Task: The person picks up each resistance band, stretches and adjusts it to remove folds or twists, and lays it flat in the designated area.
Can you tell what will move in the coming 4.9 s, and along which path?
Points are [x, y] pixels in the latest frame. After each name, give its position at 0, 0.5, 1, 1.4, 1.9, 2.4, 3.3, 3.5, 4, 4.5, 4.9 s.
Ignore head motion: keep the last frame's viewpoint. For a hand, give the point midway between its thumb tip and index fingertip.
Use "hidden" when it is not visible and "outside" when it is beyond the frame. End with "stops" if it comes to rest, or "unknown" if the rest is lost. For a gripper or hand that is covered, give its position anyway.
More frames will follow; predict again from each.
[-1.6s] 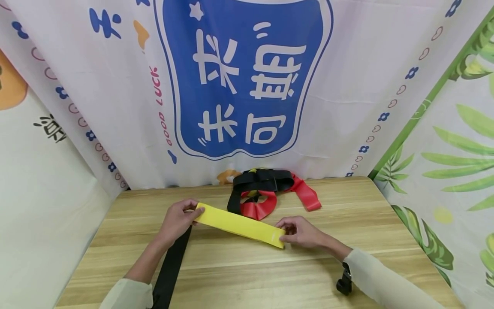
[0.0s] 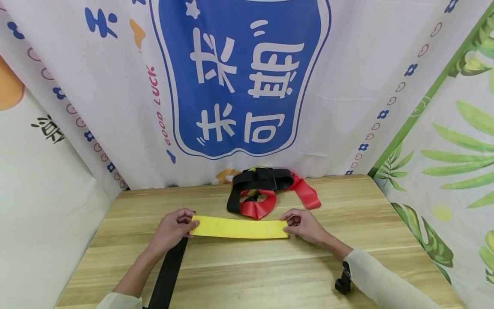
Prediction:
yellow resistance band: [239, 229] [240, 232] [240, 236] [238, 235] [236, 232] [233, 237] [218, 232] [216, 234] [209, 239] [203, 245] [198, 249]
left hand: [192, 220] [192, 224] [194, 227] [193, 230] [191, 234] [187, 244] [179, 263] [177, 268] [178, 281] [175, 289] [174, 295]
right hand: [275, 224] [275, 224] [274, 227] [272, 226] [270, 220] [264, 214] [246, 196] [240, 196] [226, 196] [216, 199] [210, 202]

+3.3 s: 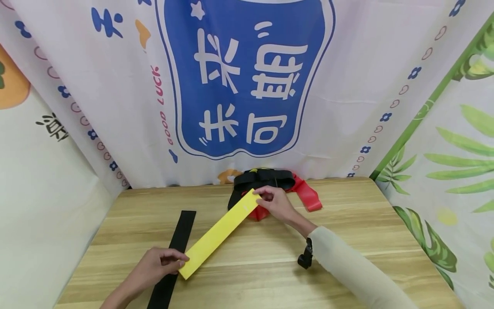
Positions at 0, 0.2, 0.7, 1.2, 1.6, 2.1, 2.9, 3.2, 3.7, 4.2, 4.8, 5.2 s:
yellow resistance band: [219, 233] [217, 235] [206, 241] [200, 247] [199, 250] [198, 255] [197, 258] [195, 260] [193, 261] [195, 262] [199, 265] [199, 265]
left hand: [180, 262] [178, 267] [179, 280] [176, 288] [174, 294] [173, 299] [170, 305] [172, 306] [171, 308] [171, 303] [186, 264] [196, 249]
right hand: [247, 197] [242, 196] [228, 196] [217, 199] [211, 202] [206, 206] [204, 212] [202, 213] [201, 215] [201, 214] [208, 215] [221, 215]

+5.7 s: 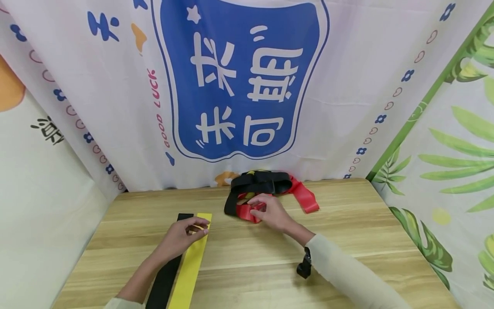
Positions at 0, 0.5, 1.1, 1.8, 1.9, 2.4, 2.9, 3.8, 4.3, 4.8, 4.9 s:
black resistance band: [261, 184] [261, 184] [261, 184] [259, 184] [259, 185] [266, 186] [269, 188] [267, 191] [264, 203] [265, 220] [265, 221]
left hand: [202, 228] [212, 201] [222, 187] [232, 183] [232, 185] [241, 189] [243, 189] [242, 190] [241, 204] [242, 213] [241, 214]
right hand: [242, 208] [263, 196] [270, 188] [266, 187] [266, 187] [275, 189] [284, 190] [282, 192] [280, 202] [278, 212] [278, 213]

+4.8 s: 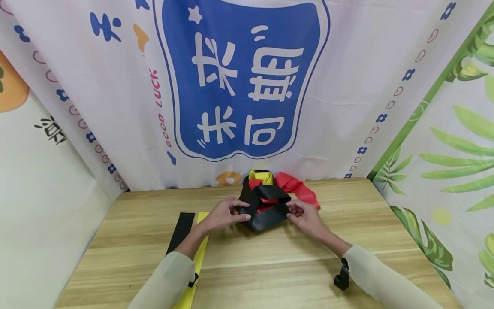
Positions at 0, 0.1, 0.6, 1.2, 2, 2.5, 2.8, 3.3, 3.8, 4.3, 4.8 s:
left hand: [243, 212] [242, 213] [243, 209] [252, 194] [253, 196] [247, 197] [244, 201] [246, 205] [246, 205] [237, 203] [228, 205]
right hand: [279, 211] [279, 212] [279, 217] [278, 218] [279, 217] [281, 217] [282, 217] [285, 218] [287, 214] [289, 219] [293, 219]

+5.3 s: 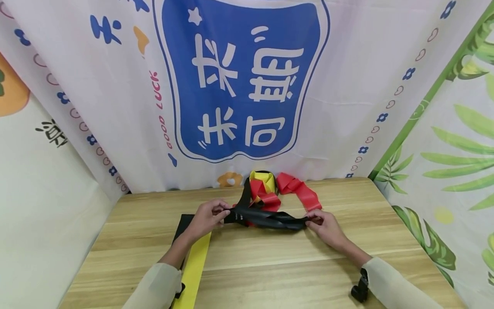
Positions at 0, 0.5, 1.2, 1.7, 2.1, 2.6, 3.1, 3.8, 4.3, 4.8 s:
left hand: [224, 211] [224, 215] [227, 218] [224, 217] [220, 217] [218, 218] stops
right hand: [298, 220] [296, 219] [287, 217] [285, 217] [287, 220] [291, 216] [292, 220] [292, 221] [298, 214] [292, 214]

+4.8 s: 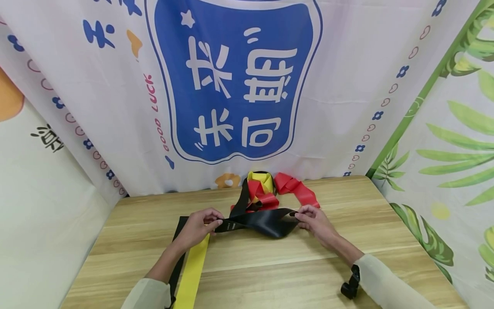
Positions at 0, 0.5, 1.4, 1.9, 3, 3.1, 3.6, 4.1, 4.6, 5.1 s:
black resistance band: [260, 222] [258, 222] [257, 222] [256, 224] [255, 224] [256, 225] [252, 223] [248, 225] [244, 230] [237, 238]
left hand: [216, 222] [215, 222] [214, 223] [212, 223] [210, 221] [210, 221] [205, 223] [199, 230] [195, 243] [192, 261]
right hand: [289, 214] [287, 216] [287, 217] [287, 217] [291, 219] [290, 219] [289, 217] [286, 211] [277, 205] [265, 203]

